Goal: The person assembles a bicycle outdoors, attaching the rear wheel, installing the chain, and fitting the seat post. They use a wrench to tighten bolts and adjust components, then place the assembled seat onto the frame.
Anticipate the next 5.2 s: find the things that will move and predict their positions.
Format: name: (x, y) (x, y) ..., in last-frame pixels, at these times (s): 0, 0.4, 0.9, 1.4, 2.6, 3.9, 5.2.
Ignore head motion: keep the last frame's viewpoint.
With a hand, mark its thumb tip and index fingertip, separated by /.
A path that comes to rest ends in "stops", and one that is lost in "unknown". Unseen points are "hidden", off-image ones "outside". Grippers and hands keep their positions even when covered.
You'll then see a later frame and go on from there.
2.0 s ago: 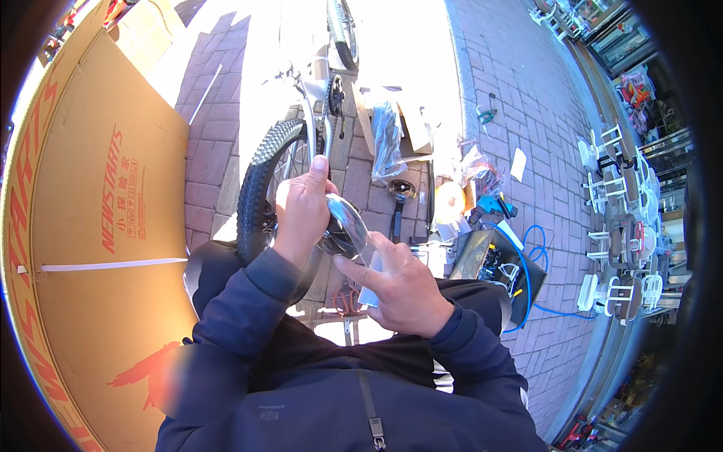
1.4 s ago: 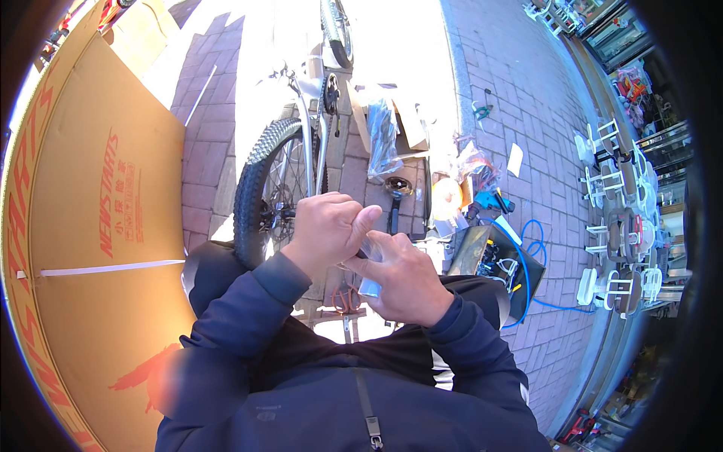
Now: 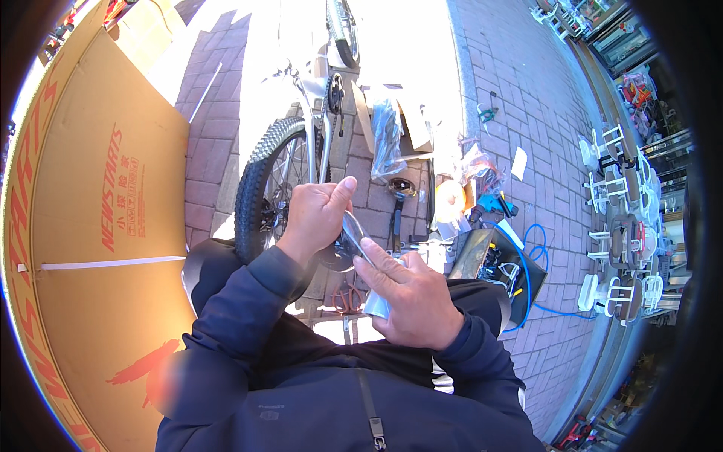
silver bicycle: (313, 111) (313, 111) (313, 111) (313, 111) (304, 117) (327, 105) (303, 105)
training wheel with black bracket: (342, 241) (321, 210) (345, 239) (371, 266) (397, 240) (336, 256) (336, 256)
roll of clear tape: (377, 303) (445, 277) (488, 258) hidden hidden hidden hidden
silver wrench: hidden (404, 256) (404, 256) hidden hidden (418, 254) (371, 200)
left hand: (354, 180)/(347, 211) (295, 145)/(312, 176) (350, 178)/(346, 210) (387, 218)/(372, 233) (272, 170)/(246, 161) (276, 183)/(259, 175) (303, 177)/(283, 171)
right hand: (378, 311)/(360, 264) (365, 374)/(340, 355) (485, 257)/(477, 248) (432, 236)/(449, 199) (419, 203)/(418, 205) (431, 253)/(430, 252) (383, 185)/(384, 201)

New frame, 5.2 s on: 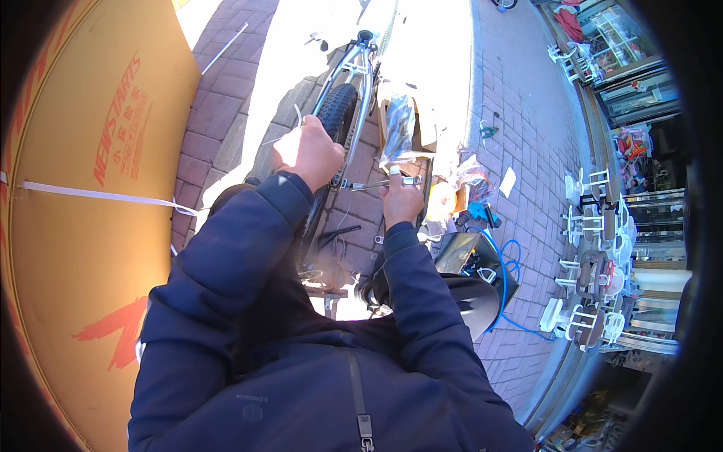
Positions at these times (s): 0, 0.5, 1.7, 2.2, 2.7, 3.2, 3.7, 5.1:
silver wrench: (378, 183) (357, 208) hidden hidden (371, 186) stops
right hand: (393, 171)/(390, 187) (352, 222)/(357, 211) (364, 187)/(350, 192) (365, 184)/(360, 199) (347, 189)/(348, 189) (355, 187)/(352, 190) (354, 190)/(353, 188) (353, 188)/(349, 181)

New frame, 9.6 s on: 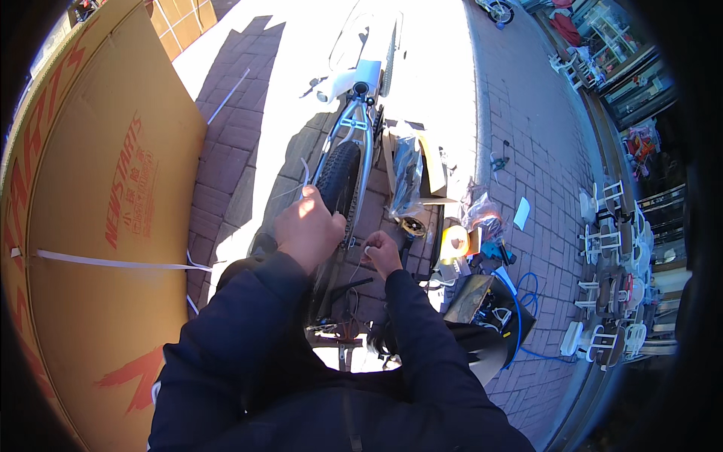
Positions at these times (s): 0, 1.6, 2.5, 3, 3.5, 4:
silver bicycle: (352, 127) (360, 125) (363, 129) (371, 131) (366, 130) (364, 129)
training wheel with black bracket: (348, 287) (348, 287) (360, 255) (366, 256) (369, 249) (372, 261)
left hand: (332, 216)/(304, 197) (340, 222)/(318, 207) (341, 224)/(319, 206) (351, 226)/(329, 204) (351, 221)/(331, 210) (356, 224)/(335, 212)
right hand: (366, 251)/(366, 243) (323, 310)/(326, 317) (367, 262)/(366, 264) (374, 250)/(370, 249) (369, 244)/(363, 244) (370, 246)/(365, 244)

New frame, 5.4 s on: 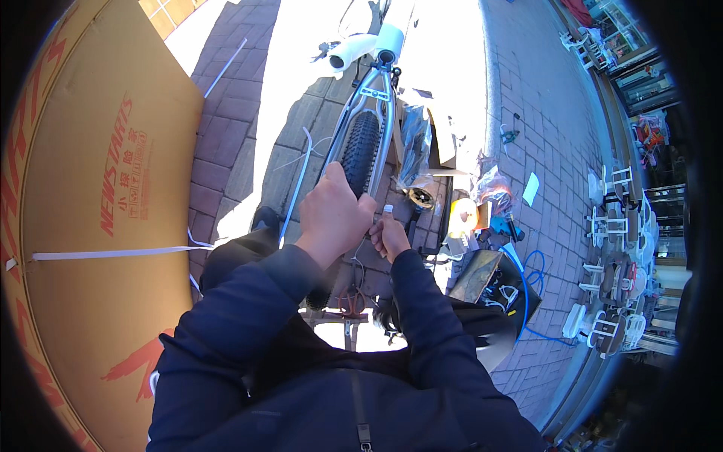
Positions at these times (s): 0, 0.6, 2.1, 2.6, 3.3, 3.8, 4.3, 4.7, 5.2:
silver bicycle: (373, 96) (376, 98) (381, 101) (382, 103) (393, 105) (399, 105) (386, 102) (332, 123) (332, 123)
training wheel with black bracket: (419, 203) (419, 203) (419, 203) (419, 203) (419, 203) (419, 205) (434, 215) (355, 102) (265, 163)
left hand: (361, 197)/(338, 184) (359, 197)/(337, 185) (357, 202)/(335, 186) (356, 201)/(333, 181) (354, 200)/(331, 180) (359, 194)/(333, 160) (344, 170)/(350, 165) (360, 176)/(368, 166) (338, 177)/(358, 160)
right hand: (390, 207)/(373, 229) (385, 205)/(369, 222) (384, 209)/(369, 228) (381, 209)/(369, 224) (367, 211)/(360, 228) (402, 251)/(414, 256) (406, 251)/(408, 258) (370, 228)/(378, 230) (352, 230)/(368, 219)

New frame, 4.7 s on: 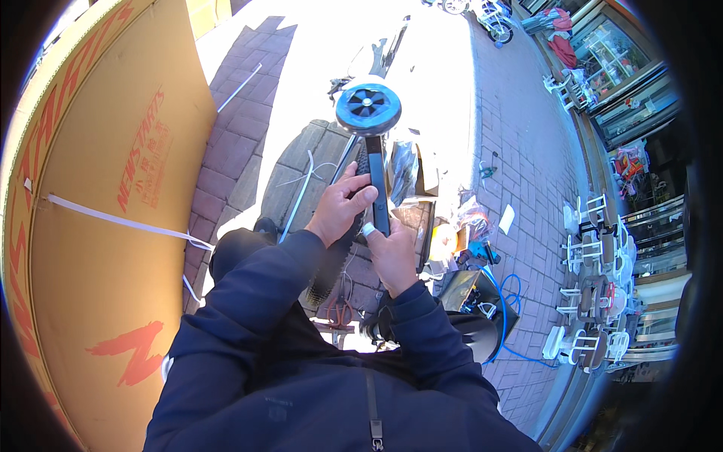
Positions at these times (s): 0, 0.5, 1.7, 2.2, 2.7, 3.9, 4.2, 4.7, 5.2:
silver bicycle: (367, 141) (367, 141) (357, 157) (368, 155) (407, 156) (408, 146) (410, 146) (398, 146) (399, 146)
training wheel with black bracket: (369, 122) (290, 161) (290, 257) (300, 258) (300, 258) (300, 258) (300, 258) (300, 258) hidden
silver wrench: (391, 230) (391, 230) (391, 230) (391, 230) (391, 230) (413, 240) (443, 239) (407, 221) (357, 175)
left hand: (366, 182)/(370, 177) (347, 182)/(362, 173) (326, 266)/(320, 269) (351, 247)/(347, 254) (396, 238)/(380, 219) (398, 260)/(372, 221) (417, 251)/(406, 215) (410, 222)/(417, 219) (365, 186)/(373, 184)
right hand: (368, 229)/(374, 233) (354, 228)/(367, 222) (381, 275)/(386, 268) (388, 277)/(391, 270) (383, 272)/(379, 264) (416, 240)/(417, 242) (447, 233)/(445, 236) (430, 222)/(423, 215) (382, 249)/(415, 225)

